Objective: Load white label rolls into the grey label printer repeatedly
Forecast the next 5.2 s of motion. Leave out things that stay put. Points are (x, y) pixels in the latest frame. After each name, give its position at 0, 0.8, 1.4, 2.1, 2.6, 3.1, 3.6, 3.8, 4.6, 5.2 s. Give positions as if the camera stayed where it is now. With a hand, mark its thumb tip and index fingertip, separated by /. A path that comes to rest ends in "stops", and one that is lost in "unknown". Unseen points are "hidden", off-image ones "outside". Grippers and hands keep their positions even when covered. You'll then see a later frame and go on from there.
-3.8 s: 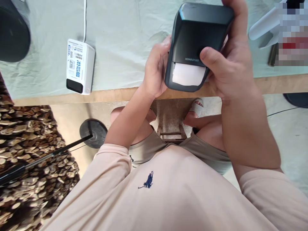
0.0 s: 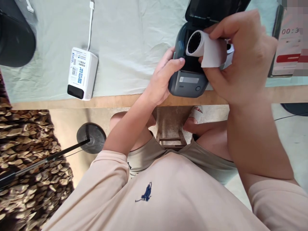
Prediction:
grey label printer: (192, 63) (197, 57) (193, 54) (195, 58) (197, 57) (198, 54) (193, 57) (197, 55) stops
white label roll, wide core: (207, 48) (198, 62) (192, 74) (192, 83) (190, 80) (205, 50) (218, 47) (232, 42) (264, 30) (284, 31)
left hand: (183, 59)/(188, 50) (189, 71)/(191, 49) (187, 68)/(189, 51) (184, 64)/(186, 43) (169, 56)/(178, 60) (183, 55)/(191, 46) (183, 54)/(195, 43) (180, 48)/(194, 46) (181, 47)/(191, 48) (181, 48)/(196, 45)
right hand: (209, 66)/(212, 39) (242, 31)/outside (207, 67)/(210, 32) (206, 67)/(232, 17) (203, 82)/(232, 18) (266, 3)/(244, 5) (225, 60)/(229, 16) unknown

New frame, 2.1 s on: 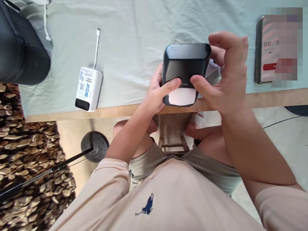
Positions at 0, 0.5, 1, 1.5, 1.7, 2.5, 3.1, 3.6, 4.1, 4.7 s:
white label roll, small core: (214, 67) (214, 67) (214, 67) (214, 67) (214, 67) (214, 67) (214, 66) (223, 62) (211, 66) (196, 70)
white label roll, wide core: (182, 96) (182, 93) (189, 72) (198, 70) (211, 63) (244, 47) (253, 53) stops
left hand: (176, 79)/(177, 62) (163, 72)/(172, 75) (174, 72)/(180, 64) (174, 72)/(184, 62) (171, 67)/(183, 64) (172, 66)/(181, 66) (172, 67)/(185, 64) (172, 68)/(186, 64) (173, 69)/(183, 64) (178, 73)/(185, 63)
right hand: (195, 81)/(211, 41) (194, 93)/(211, 43) (231, 38)/(219, 33) (209, 76)/(208, 43) unknown

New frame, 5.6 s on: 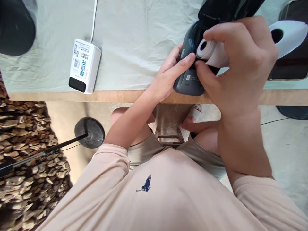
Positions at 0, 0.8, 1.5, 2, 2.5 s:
grey label printer: (193, 63) (195, 61) (198, 53) (202, 55) (202, 55)
white label roll, small core: (213, 53) (209, 51) (197, 53) (201, 63) (198, 77)
left hand: (193, 55)/(205, 48) (191, 52)/(201, 46) (190, 58)/(193, 50) (194, 78)/(196, 40) (194, 80)/(196, 40)
right hand: (208, 64)/(208, 38) (215, 64)/(212, 44) (198, 77)/(199, 70) (225, 55)/outside (248, 43)/(238, 24)

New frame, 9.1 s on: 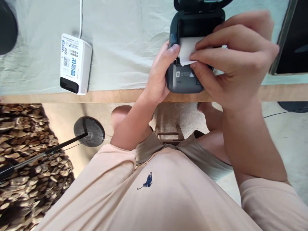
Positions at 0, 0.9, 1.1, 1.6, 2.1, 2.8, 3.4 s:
white label roll, wide core: (192, 50) (197, 59) (197, 60) (195, 76) (183, 87) (186, 77) (191, 70)
left hand: (175, 49)/(188, 34) (187, 72)/(193, 41) (188, 73)/(197, 43) (186, 75)/(190, 39) (146, 54)/(164, 47) (158, 58)/(167, 61) (167, 50)/(180, 45)
right hand: (198, 75)/(191, 60) (237, 46)/outside unknown

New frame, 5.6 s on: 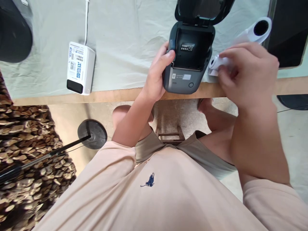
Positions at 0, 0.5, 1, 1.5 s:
white label roll, small core: (218, 64) (260, 46) (244, 36) (198, 44)
left hand: (173, 52)/(183, 27) (173, 51)/(185, 30) (176, 52)/(188, 33) (144, 66)/(160, 59)
right hand: (225, 73)/(222, 58) (250, 62)/(275, 24) (235, 50)/(253, 31) (205, 62)/(216, 45)

